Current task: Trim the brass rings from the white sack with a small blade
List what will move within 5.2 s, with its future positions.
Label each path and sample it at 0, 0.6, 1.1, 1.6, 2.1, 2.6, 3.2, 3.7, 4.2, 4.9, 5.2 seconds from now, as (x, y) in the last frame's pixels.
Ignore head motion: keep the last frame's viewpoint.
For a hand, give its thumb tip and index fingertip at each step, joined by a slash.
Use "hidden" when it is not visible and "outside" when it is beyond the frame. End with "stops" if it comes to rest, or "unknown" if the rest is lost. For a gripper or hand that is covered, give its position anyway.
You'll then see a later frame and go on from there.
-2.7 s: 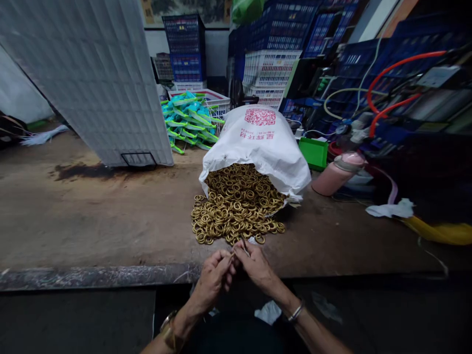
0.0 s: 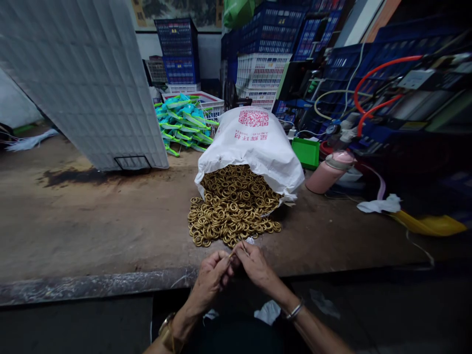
small dark blade: (243, 247) (245, 238) (238, 204) (243, 210) (239, 234) (235, 237) (225, 251) (222, 227) (219, 214) (229, 247) (234, 250)
brass ring: (232, 255) (234, 262) (215, 273) hidden hidden hidden hidden hidden hidden hidden hidden
brass ring: hidden hidden hidden (237, 210) (224, 247) (223, 247) (218, 248) (212, 257) (196, 271) hidden hidden
left hand: (230, 255)/(230, 269) (230, 260)/(231, 268) (221, 254)/(224, 254) (223, 241)/(222, 241) (222, 240)/(223, 245) (222, 246)/(223, 257) (221, 246)/(219, 258) (209, 256)/(209, 265) (199, 250)/(204, 251) (217, 248)/(215, 258) (219, 257)/(216, 267)
right hand: (236, 250)/(235, 259) (253, 246)/(244, 241) (238, 207)/(238, 205) (239, 211)/(236, 213) (228, 239)/(229, 243) (225, 240)/(227, 248) (237, 257)/(229, 250) (234, 230)/(228, 228) (229, 217)/(227, 215) (225, 248)/(224, 250) (225, 251)/(227, 256)

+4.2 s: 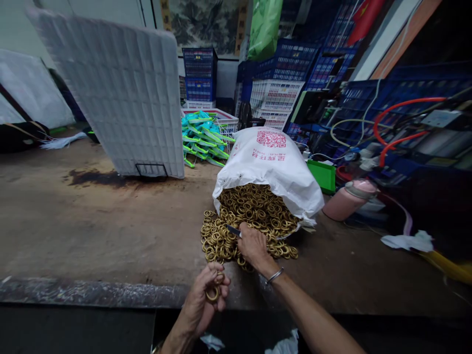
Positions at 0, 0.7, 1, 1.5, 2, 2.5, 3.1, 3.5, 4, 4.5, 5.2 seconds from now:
small dark blade: (234, 231) (246, 269) (251, 274) (250, 274) (259, 292) (244, 300) (246, 301) (258, 276) (250, 266) (281, 262) (282, 285)
brass ring: hidden (235, 271) (237, 280) (240, 287) (247, 297) (245, 299) (246, 304) (253, 337) hidden hidden hidden
brass ring: hidden hidden hidden hidden hidden hidden hidden hidden hidden (271, 263) (267, 292)
left hand: (217, 269)/(221, 270) (235, 269)/(232, 280) (235, 279)/(231, 291) (243, 290)/(243, 301) (245, 296)/(245, 312) (248, 298)/(243, 311) (247, 310)/(243, 323) (256, 335)/(252, 346) unknown
right hand: (244, 236)/(242, 233) (241, 269)/(240, 272) (241, 273)/(242, 279) (241, 275)/(242, 288) (250, 285)/(251, 299) (260, 313)/(245, 301) (261, 315)/(247, 309) (269, 288)/(257, 276) (259, 272)/(253, 266) (271, 259)/(269, 265) (270, 288)/(269, 301)

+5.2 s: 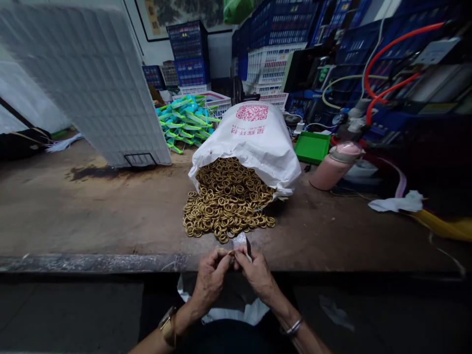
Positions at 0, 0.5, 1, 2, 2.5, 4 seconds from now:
small dark blade: (249, 248) (241, 251) (229, 267) (227, 238) (231, 248) (222, 237)
brass ring: (232, 254) (230, 257) (222, 262) (205, 269) hidden hidden
brass ring: hidden hidden hidden hidden (219, 251) (203, 275)
left hand: (233, 256)/(235, 266) (229, 259)/(229, 271) (222, 264)/(221, 273) (209, 251)/(211, 259) (220, 252)/(221, 260) (210, 253)/(215, 262)
right hand: (236, 251)/(236, 262) (231, 251)/(233, 263) (240, 277)/(226, 270) (234, 244)/(230, 238) (223, 247)/(224, 251) (234, 242)/(226, 226)

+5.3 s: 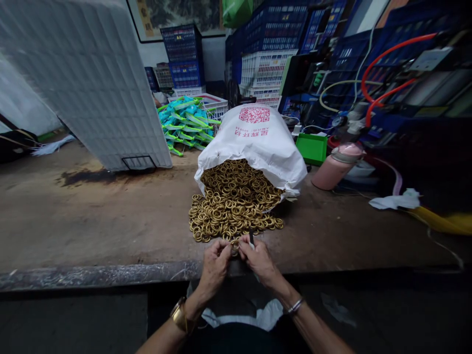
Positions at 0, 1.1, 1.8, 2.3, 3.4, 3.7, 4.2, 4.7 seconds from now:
small dark blade: (251, 239) (244, 253) (241, 248) (237, 248) (244, 247) (243, 249) (232, 257) (233, 258)
brass ring: (235, 246) (235, 248) (213, 272) (212, 267) hidden hidden hidden hidden
brass ring: hidden hidden (235, 251) (237, 253) (229, 257) (230, 257) (224, 253) (225, 253)
left hand: (232, 245)/(233, 251) (232, 248)/(231, 259) (218, 249)/(221, 257) (216, 249)/(217, 255) (229, 257)/(234, 262) (229, 257)/(230, 268) (226, 252)/(224, 261) (227, 254)/(225, 266)
right hand: (240, 241)/(242, 249) (244, 255)/(238, 256) (244, 250)/(243, 247) (241, 256)/(239, 248) (231, 250)/(235, 260) (231, 252)/(235, 260) (242, 264)/(231, 259) (246, 265)/(235, 256)

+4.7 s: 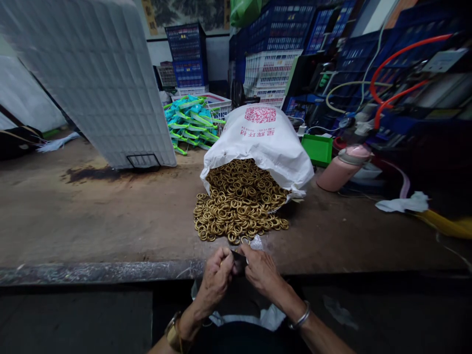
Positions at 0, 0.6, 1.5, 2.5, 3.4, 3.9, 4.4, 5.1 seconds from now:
small dark blade: (238, 258) (244, 239) (252, 245) (248, 246) (234, 261) (250, 242) (231, 236) (239, 232)
brass ring: (232, 253) (224, 274) hidden hidden hidden hidden hidden hidden
brass ring: hidden hidden (237, 252) (234, 255) (229, 255) (236, 265) (216, 271) hidden
left hand: (234, 253)/(232, 265) (230, 254)/(233, 259) (234, 254)/(236, 247) (234, 255)/(234, 269) (230, 258)/(231, 265) (232, 264)/(235, 272) (220, 254)/(225, 254) (225, 246)/(224, 252)
right hand: (252, 265)/(240, 256) (245, 243)/(248, 241) (240, 254)/(243, 254) (236, 249)/(241, 257) (249, 268)/(236, 259) (260, 251)/(251, 242) (234, 240)/(235, 233) (241, 236)/(235, 232)

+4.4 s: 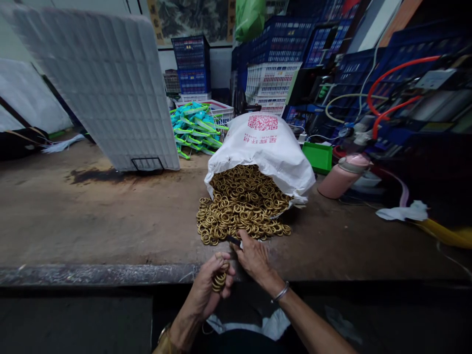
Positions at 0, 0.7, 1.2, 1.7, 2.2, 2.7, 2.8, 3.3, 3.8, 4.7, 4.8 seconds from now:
small dark blade: (234, 241) (242, 237) (245, 251) (244, 252) (246, 256) (238, 261) (246, 253) (241, 238) (247, 243) (243, 253) (243, 248)
brass ring: hidden hidden (233, 249) (234, 253) (234, 255) (233, 257) (236, 264) (217, 277) (218, 271) hidden hidden
brass ring: hidden hidden hidden hidden hidden hidden hidden hidden (244, 247) (232, 255) (231, 255)
left hand: (224, 257)/(229, 258) (229, 250)/(228, 256) (234, 250)/(236, 255) (234, 254)/(234, 266) (232, 254)/(232, 263) (233, 259)/(230, 268) (235, 265)/(233, 274) (220, 256)/(223, 264) (223, 251)/(223, 258) (232, 256)/(232, 266) (232, 256)/(233, 267)
right hand: (237, 244)/(238, 237) (244, 241)/(238, 236) (236, 249)/(232, 256) (234, 249)/(235, 261) (241, 255)/(236, 260) (251, 270)/(238, 259) (256, 264)/(246, 255) (243, 242)/(245, 241) (246, 243)/(245, 245) (234, 248)/(237, 260) (234, 247)/(237, 261)

